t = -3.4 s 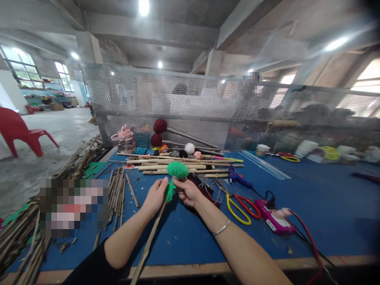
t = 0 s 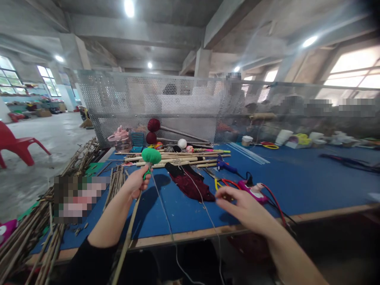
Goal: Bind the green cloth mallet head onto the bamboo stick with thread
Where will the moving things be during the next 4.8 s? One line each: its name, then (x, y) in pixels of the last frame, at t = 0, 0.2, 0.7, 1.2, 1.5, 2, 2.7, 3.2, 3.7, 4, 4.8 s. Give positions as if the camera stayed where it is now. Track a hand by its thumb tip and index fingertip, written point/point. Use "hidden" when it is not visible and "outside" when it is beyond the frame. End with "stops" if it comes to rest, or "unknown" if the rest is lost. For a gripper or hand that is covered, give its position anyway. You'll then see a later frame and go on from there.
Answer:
grey thread: (168, 222) (200, 195) (185, 184) (181, 171) (169, 171) (176, 199) (180, 200) (174, 189) (170, 174) (166, 179) (177, 195)
right hand: (211, 196)/(211, 196) (187, 170)/(188, 174) (170, 141)/(171, 146) (168, 87)/(168, 93) (158, 131)/(162, 137) (180, 181)/(184, 184) (166, 151)/(172, 152) (165, 138)/(165, 138) (167, 96)/(168, 96) (170, 143)/(168, 142) (202, 186)/(201, 180)

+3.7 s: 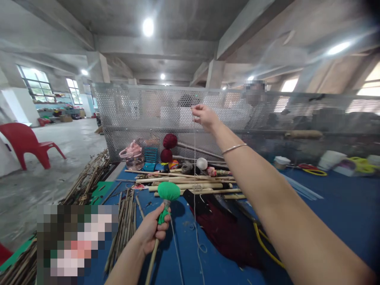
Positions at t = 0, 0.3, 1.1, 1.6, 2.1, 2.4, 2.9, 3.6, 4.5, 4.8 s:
bamboo mallet with green cloth head: (159, 234) (158, 235) (165, 247) (172, 237) (172, 234) (180, 231) (182, 246) (182, 240) (185, 243) (188, 233)
grey thread: (196, 222) (201, 251) (207, 258) (209, 265) (214, 267) (215, 264) (215, 274) (215, 268) (218, 271) (215, 268)
left hand: (164, 203)/(168, 210) (163, 203)/(166, 209) (175, 209)/(177, 218) (189, 205)/(185, 216) (189, 203)/(185, 214) (189, 200)/(185, 208) (184, 210)/(189, 226) (195, 211)/(187, 210) (188, 213)/(193, 219) (190, 202)/(188, 204)
right hand: (191, 112)/(193, 112) (202, 183)/(199, 180) (249, 251)/(243, 236) (200, 212)/(201, 217) (193, 211)/(193, 211) (196, 205)/(196, 209) (196, 213)/(195, 215) (199, 209)/(200, 211) (201, 213)/(200, 212) (198, 209)/(200, 209)

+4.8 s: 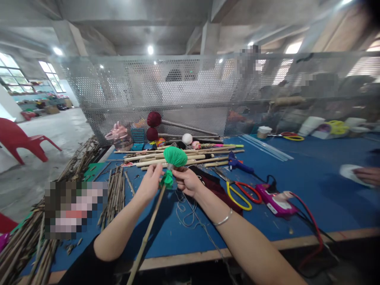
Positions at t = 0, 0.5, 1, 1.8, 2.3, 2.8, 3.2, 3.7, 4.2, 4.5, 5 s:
bamboo mallet with green cloth head: (163, 191) (156, 197) (158, 200) (154, 199) (155, 198) (163, 200) (155, 201) (159, 196) (158, 198) (155, 199) (161, 201)
left hand: (164, 167)/(166, 170) (167, 175)/(163, 179) (166, 177)/(171, 184) (167, 178)/(163, 175) (166, 178)/(163, 176) (164, 174)/(169, 180) (168, 180)/(164, 179) (167, 178)/(167, 183) (164, 170)/(168, 176) (171, 180)/(165, 179) (166, 178)/(169, 184)
right hand: (171, 172)/(176, 173) (169, 173)/(173, 175) (170, 176)/(169, 177) (171, 175)/(169, 176) (170, 174)/(172, 177) (170, 177)/(171, 179) (170, 177)/(173, 178) (170, 176)/(171, 177) (169, 177)/(173, 179) (169, 174)/(173, 177) (170, 177)/(171, 179)

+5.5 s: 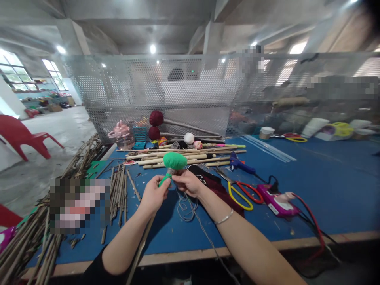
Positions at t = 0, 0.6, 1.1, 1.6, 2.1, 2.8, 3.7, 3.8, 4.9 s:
bamboo mallet with green cloth head: (158, 199) (160, 200) (160, 201) (150, 222) (147, 242) (155, 243) (163, 206) (164, 194) (151, 186)
grey thread: (187, 210) (187, 210) (188, 213) (197, 236) (190, 247) (188, 239) (188, 220) (188, 212) hidden
left hand: (172, 179)/(168, 182) (167, 179)/(167, 185) (173, 184)/(163, 176) (162, 197)/(162, 197) (155, 206)/(157, 211) (162, 205)/(169, 218) (163, 185)/(167, 189) (165, 170)/(168, 172) (156, 166)/(154, 173)
right hand: (172, 177)/(173, 178) (172, 177)/(173, 177) (169, 177)/(171, 179) (170, 199)/(170, 202) (172, 209)/(174, 213) (167, 206)/(170, 206) (171, 182)/(173, 184) (170, 172)/(177, 177) unknown

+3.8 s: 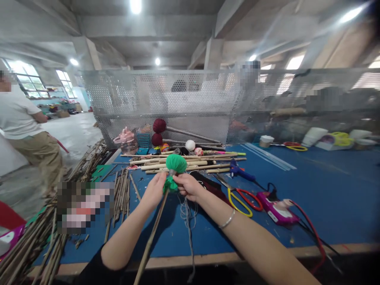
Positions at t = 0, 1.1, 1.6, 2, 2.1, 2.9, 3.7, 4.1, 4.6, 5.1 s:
bamboo mallet with green cloth head: (166, 197) (154, 189) (153, 196) (154, 196) (154, 195) (153, 196) (153, 198) (154, 197) (154, 198) (159, 197)
grey thread: (188, 217) hidden (177, 230) (201, 201) (200, 197) (199, 189) (205, 232) (205, 231) (176, 235) (176, 223)
left hand: (168, 174)/(170, 176) (159, 170)/(157, 177) (160, 172)/(158, 179) (160, 171)/(159, 180) (160, 171)/(159, 180) (160, 171)/(159, 179) (160, 172)/(160, 177) (161, 172)/(161, 176) (163, 173)/(162, 179) (170, 177)/(168, 182)

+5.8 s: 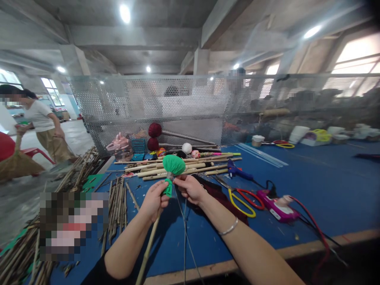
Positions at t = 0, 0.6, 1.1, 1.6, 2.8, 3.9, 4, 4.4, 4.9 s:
left hand: (170, 182)/(165, 184) (174, 187)/(179, 190) (175, 189)/(170, 192) (173, 184)/(172, 189) (175, 185)/(172, 193) (170, 184)/(165, 186) (172, 183)/(167, 187) (168, 182)/(173, 189) (172, 188)/(171, 188)

